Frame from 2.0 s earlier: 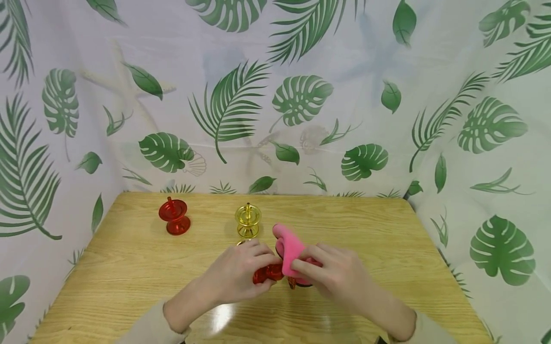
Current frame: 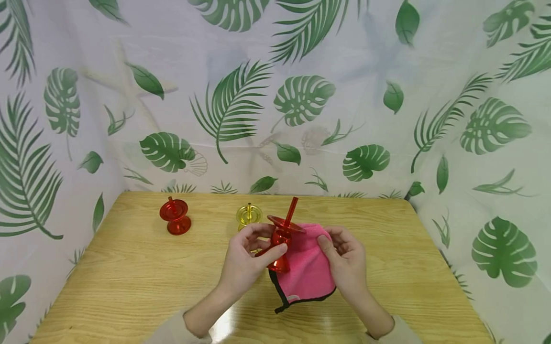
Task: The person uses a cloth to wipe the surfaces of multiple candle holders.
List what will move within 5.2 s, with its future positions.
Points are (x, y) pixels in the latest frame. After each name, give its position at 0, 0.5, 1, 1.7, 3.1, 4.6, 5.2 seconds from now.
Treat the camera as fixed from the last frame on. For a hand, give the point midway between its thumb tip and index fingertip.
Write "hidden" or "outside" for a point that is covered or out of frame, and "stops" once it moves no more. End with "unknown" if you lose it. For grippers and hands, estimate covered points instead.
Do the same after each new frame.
right hand: (324, 230) (323, 230) (314, 236) (308, 243) (313, 239) stops

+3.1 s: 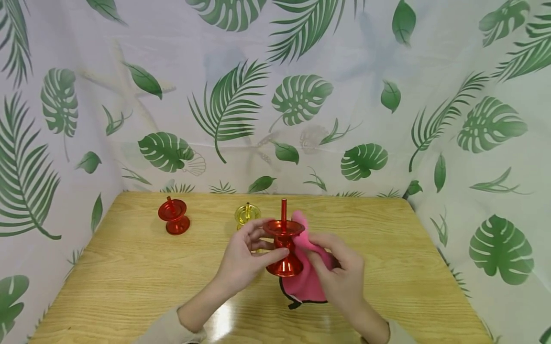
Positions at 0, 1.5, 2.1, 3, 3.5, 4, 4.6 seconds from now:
right hand: (311, 238) (312, 237) (310, 237) (301, 251) (303, 245) (312, 236) (311, 237)

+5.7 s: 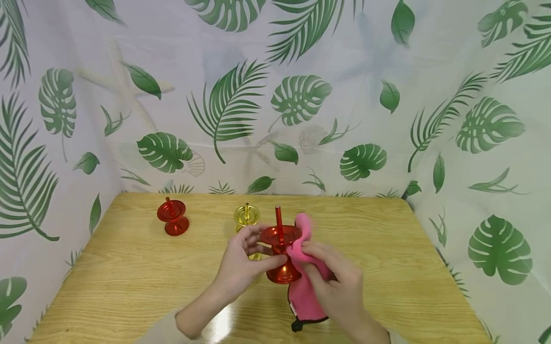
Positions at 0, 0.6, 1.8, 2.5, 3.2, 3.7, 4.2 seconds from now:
red candle holder: (281, 249) (285, 252) (198, 239) (169, 252) (165, 255) stops
pink cloth with black trim: (306, 272) (310, 278) (331, 272) (338, 275) stops
left hand: (287, 236) (287, 239) (208, 233) (181, 242) (178, 245) (162, 228) (171, 213)
right hand: (306, 248) (311, 243) (337, 232) (343, 233) stops

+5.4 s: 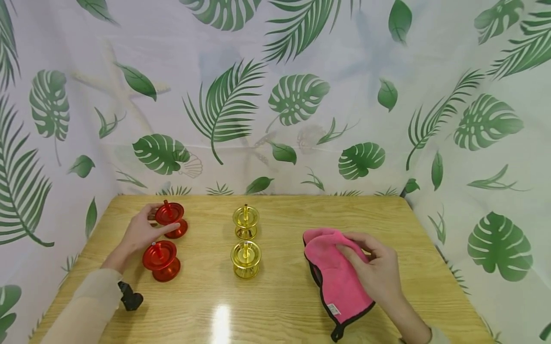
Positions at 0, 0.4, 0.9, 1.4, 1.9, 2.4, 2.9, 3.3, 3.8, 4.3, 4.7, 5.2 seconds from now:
red candle holder: (171, 219) (166, 219) (159, 209) (177, 206) (202, 212) (237, 222) (261, 237) (272, 247) (277, 255) (281, 262) (281, 265) (278, 266)
pink cloth with black trim: (338, 277) (339, 276) (339, 275) (340, 272) (336, 272) (331, 271) (325, 273) (323, 278) (323, 285) (324, 290) (319, 292) (315, 289)
left hand: (188, 211) (183, 210) (178, 201) (197, 197) (222, 204) (255, 214) (278, 229) (289, 241) (295, 249) (297, 256) (298, 259) (295, 260)
right hand: (343, 236) (343, 235) (344, 234) (346, 232) (341, 231) (337, 230) (331, 230) (323, 234) (313, 240) (305, 245) (299, 260) (302, 264)

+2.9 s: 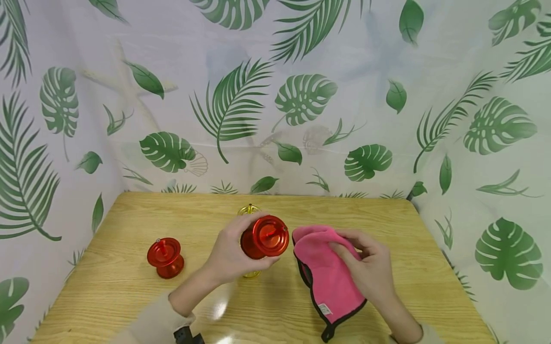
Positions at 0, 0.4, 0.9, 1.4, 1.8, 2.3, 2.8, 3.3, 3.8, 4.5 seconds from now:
red candle holder: (265, 238) (276, 248) (281, 256) (285, 263) (285, 266) (282, 266) (278, 262) (280, 265) stops
pink cloth with black trim: (329, 275) (327, 280) (327, 287) (327, 293) (323, 294) (318, 291) (321, 294) (317, 295) stops
left hand: (282, 230) (294, 242) (299, 250) (301, 257) (302, 260) (298, 261) (294, 258) (297, 259) stops
right hand: (336, 233) (328, 236) (318, 242) (309, 247) (303, 262) (306, 265) (313, 262) (299, 256) (305, 247) (305, 261)

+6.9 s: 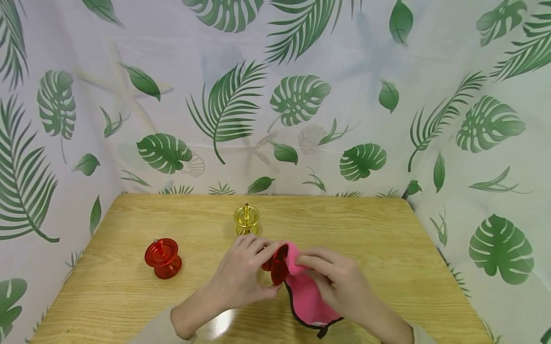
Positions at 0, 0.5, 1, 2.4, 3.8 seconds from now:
pink cloth with black trim: (309, 290) (319, 285) (306, 285) (302, 301) (297, 299)
right hand: (307, 259) (323, 250) (307, 251) (299, 261) (289, 253)

